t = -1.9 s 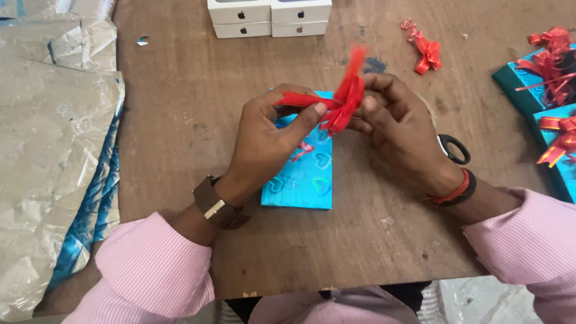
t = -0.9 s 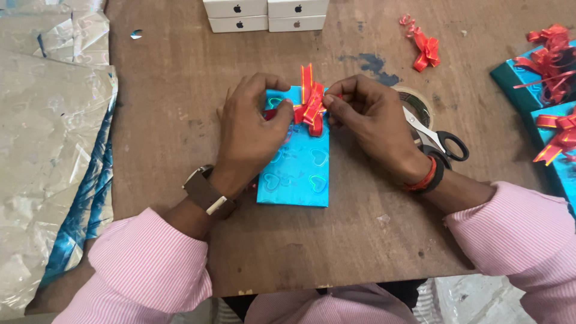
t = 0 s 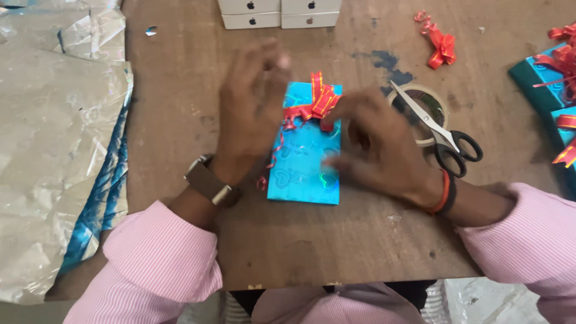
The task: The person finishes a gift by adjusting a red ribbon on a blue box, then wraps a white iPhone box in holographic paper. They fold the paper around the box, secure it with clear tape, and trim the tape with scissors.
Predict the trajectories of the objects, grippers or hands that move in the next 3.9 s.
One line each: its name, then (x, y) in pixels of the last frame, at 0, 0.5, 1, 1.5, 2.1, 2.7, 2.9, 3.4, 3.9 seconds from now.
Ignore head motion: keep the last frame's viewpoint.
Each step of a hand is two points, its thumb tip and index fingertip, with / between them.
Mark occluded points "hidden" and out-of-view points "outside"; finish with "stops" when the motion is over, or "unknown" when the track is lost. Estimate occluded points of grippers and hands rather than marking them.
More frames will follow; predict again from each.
blue wrapped gift box: (307, 144) (315, 110) (316, 111) (314, 111) stops
left hand: (284, 71)/(283, 60) (281, 65)/(277, 81) (317, 98)/(306, 108) (291, 81)/(278, 78) (306, 123)/(311, 92) (303, 112)/(310, 98) (279, 85)/(271, 72) (291, 105)/(286, 102) (325, 178)/(318, 174)
right hand: (325, 162)/(328, 125) (326, 172)/(326, 135) (325, 174)/(325, 137) (324, 175)/(328, 137) (323, 175)/(331, 130) (321, 174)/(338, 137) (330, 175)/(346, 142) (363, 133)/(355, 158) (356, 125)/(355, 156)

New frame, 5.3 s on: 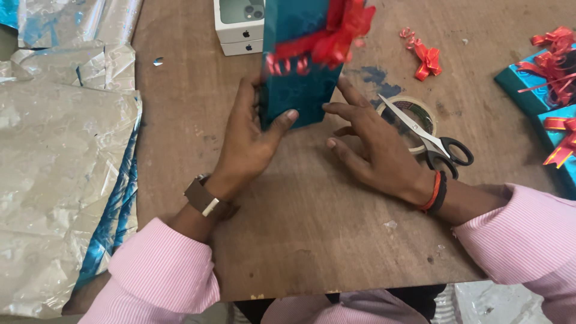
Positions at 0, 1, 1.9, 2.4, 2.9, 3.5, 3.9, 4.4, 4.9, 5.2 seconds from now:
blue wrapped gift box: (301, 56) (331, 78) (337, 70) (334, 72) (333, 72) (341, 83) (347, 81) (336, 84) (328, 80) (316, 74)
red ribbon bow with gold trim: (340, 36) (356, 51) (364, 58) (360, 42) (357, 41) (347, 30) (347, 31) (321, 48) (302, 54) (271, 37)
left hand: (294, 116)/(267, 64) (306, 122)/(294, 77) (293, 113)/(269, 86) (303, 120)/(288, 87) (285, 109)/(284, 86) (303, 120)/(294, 96) (315, 129)/(304, 93) (331, 148)/(260, 75) (331, 142)/(318, 98) (303, 130)/(294, 83)
right hand: (331, 142)/(324, 106) (341, 121)/(334, 98) (344, 114)/(340, 85) (353, 111)/(337, 95) (354, 110)/(339, 97) (389, 96)/(338, 94) (381, 109)/(333, 90) (357, 127)/(340, 87) (367, 140)/(341, 83) (328, 156)/(344, 83)

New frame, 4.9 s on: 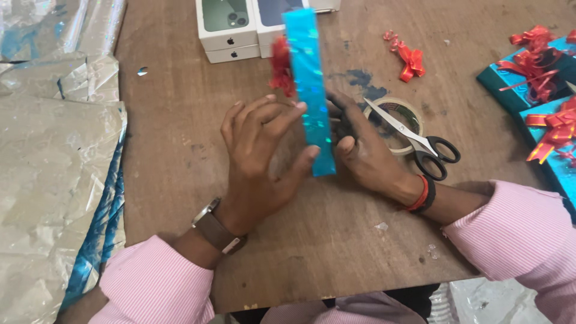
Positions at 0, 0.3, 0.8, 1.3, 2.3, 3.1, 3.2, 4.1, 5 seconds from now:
blue wrapped gift box: (309, 90) (298, 83) (290, 85) (286, 81) (260, 103) (297, 93) (311, 91) (297, 95) (307, 108)
red ribbon bow with gold trim: (282, 65) (252, 48) (240, 58) outside (271, 57) (327, 83) (343, 102) (315, 61) (302, 56)
left hand: (315, 150)/(299, 107) (287, 139)/(275, 94) (266, 133)/(255, 92) (264, 116)/(260, 97) (232, 111)/(266, 104) (264, 125)/(264, 84) (272, 130)/(265, 83) (274, 123)/(243, 66) (265, 124)/(253, 82)
right hand: (349, 147)/(323, 91) (313, 164)/(325, 91) (313, 159)/(319, 105) (317, 157)/(300, 143) (306, 170)/(296, 136) (331, 130)/(322, 121) (337, 130)/(328, 117) (342, 121)/(344, 86) (369, 103)/(341, 78)

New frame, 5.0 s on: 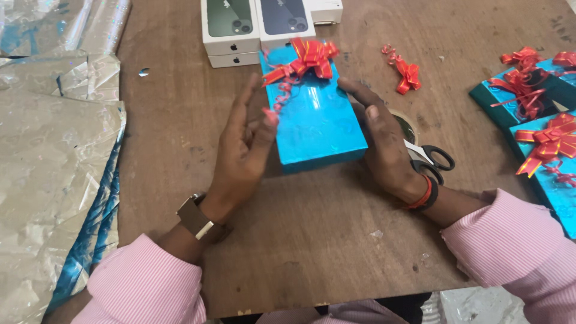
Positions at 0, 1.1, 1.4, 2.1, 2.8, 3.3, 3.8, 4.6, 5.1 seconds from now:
blue wrapped gift box: (313, 110) (425, 42) (476, 61) (462, 69) (445, 106) stops
red ribbon bow with gold trim: (311, 59) (385, 5) (475, 23) (465, 40) (440, 84) stops
holographic wrapping paper sheet: (50, 193) (50, 193) (50, 193) (50, 193) (50, 193) (50, 193) outside outside (40, 200)
left hand: (270, 125)/(258, 83) (303, 146)/(299, 128) (303, 146)/(300, 131) (309, 152)/(305, 137) (254, 117)/(249, 113) (151, 172)/(134, 161) (88, 227)/(65, 204) outside (187, 168)/(188, 151)
right hand: (372, 108)/(344, 83) (395, 91)/(431, 33) (451, 112)/(473, 75) (429, 101)/(469, 77) (271, 172)/(287, 167) (271, 170)/(289, 168) (275, 166)/(293, 164) (276, 166)/(294, 164) (279, 157)/(279, 147)

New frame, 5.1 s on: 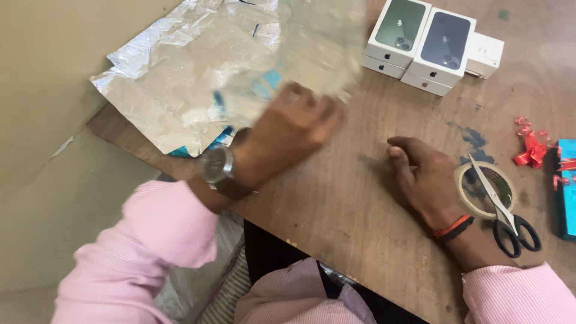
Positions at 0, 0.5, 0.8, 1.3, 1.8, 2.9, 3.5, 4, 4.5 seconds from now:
holographic wrapping paper sheet: (301, 59) (374, 108) (371, 114) (367, 145) (358, 155) (367, 156) (363, 156) (367, 159) (370, 162)
left hand: (327, 113)/(336, 101) (377, 198)/(382, 184) (348, 184)/(349, 164) (338, 108)/(329, 73) (332, 87)/(311, 58) (329, 93)/(323, 63) (340, 113)/(343, 83) (361, 120)/(362, 97) (370, 152)/(375, 116)
right hand: (390, 147)/(391, 143) (412, 135)/(414, 145) (415, 136)/(421, 134) (431, 126)/(423, 135) (434, 129)/(430, 131) (433, 137)/(458, 113) (434, 142)/(442, 137) (442, 150)/(444, 131) (431, 142)/(441, 134)

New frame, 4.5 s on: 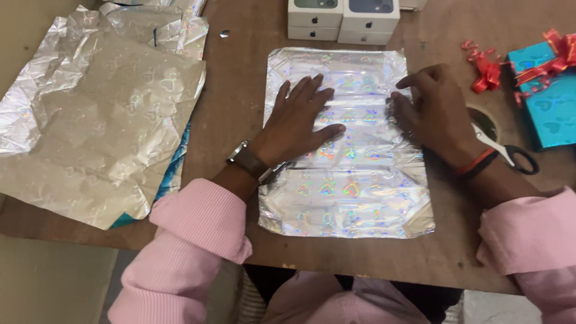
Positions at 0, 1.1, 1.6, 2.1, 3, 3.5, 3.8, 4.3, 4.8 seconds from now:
white iPhone box with dark blue phone picture: (371, 8) (358, 3) (378, 3) (384, 48) (380, 83) (363, 89) (356, 96) (351, 95) (345, 95)
left hand: (339, 132)/(329, 92) (346, 128)/(329, 87) (347, 126)/(331, 85) (332, 89)/(317, 58) (318, 94)/(320, 60) (308, 88)/(309, 50) (292, 67)/(293, 43) (298, 72)/(292, 53) (292, 72)/(293, 64)
right hand: (395, 99)/(402, 87) (345, 30)/(377, 1) (371, 34)/(401, 4) (454, 59)/(400, 48) (454, 71)/(411, 66) (393, 141)/(399, 59) (383, 136)/(411, 48) (388, 146)/(409, 54) (391, 148)/(445, 46)

